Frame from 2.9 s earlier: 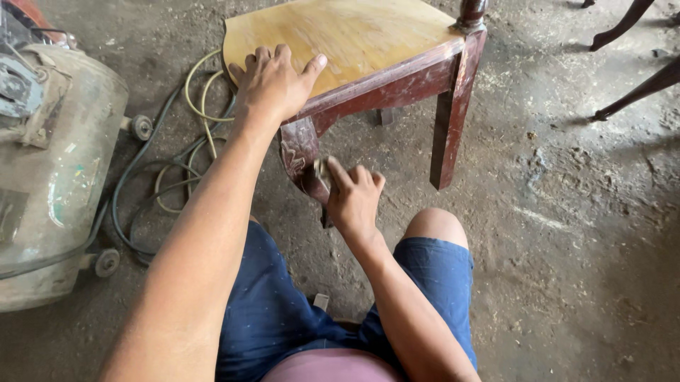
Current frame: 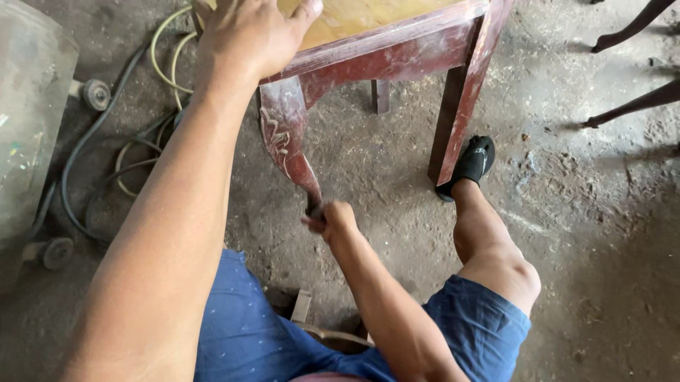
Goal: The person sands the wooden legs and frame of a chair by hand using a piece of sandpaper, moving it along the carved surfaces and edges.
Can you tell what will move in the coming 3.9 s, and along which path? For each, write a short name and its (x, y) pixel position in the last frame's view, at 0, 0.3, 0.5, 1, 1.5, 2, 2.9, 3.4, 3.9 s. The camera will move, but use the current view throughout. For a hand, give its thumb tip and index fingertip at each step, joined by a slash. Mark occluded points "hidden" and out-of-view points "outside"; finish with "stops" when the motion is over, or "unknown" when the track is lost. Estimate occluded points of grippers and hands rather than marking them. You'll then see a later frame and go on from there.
dark red wooden chair with a pale seat: hidden (361, 42) (361, 44) (361, 50) (366, 35) (383, 41) (383, 36) (385, 36) (386, 43)
small folded piece of sandpaper: (316, 212) (321, 210) (310, 198) (291, 195) (294, 93) (425, 63) (344, 79) (328, 82) (337, 93)
right hand: (322, 207)/(315, 205) (335, 206)/(324, 206) (318, 192)/(308, 195) (307, 207)/(296, 179) (321, 122)/(305, 85) (405, 83)/(406, 54) (346, 111)/(339, 69) (349, 115)/(334, 82) (323, 127)/(319, 85)

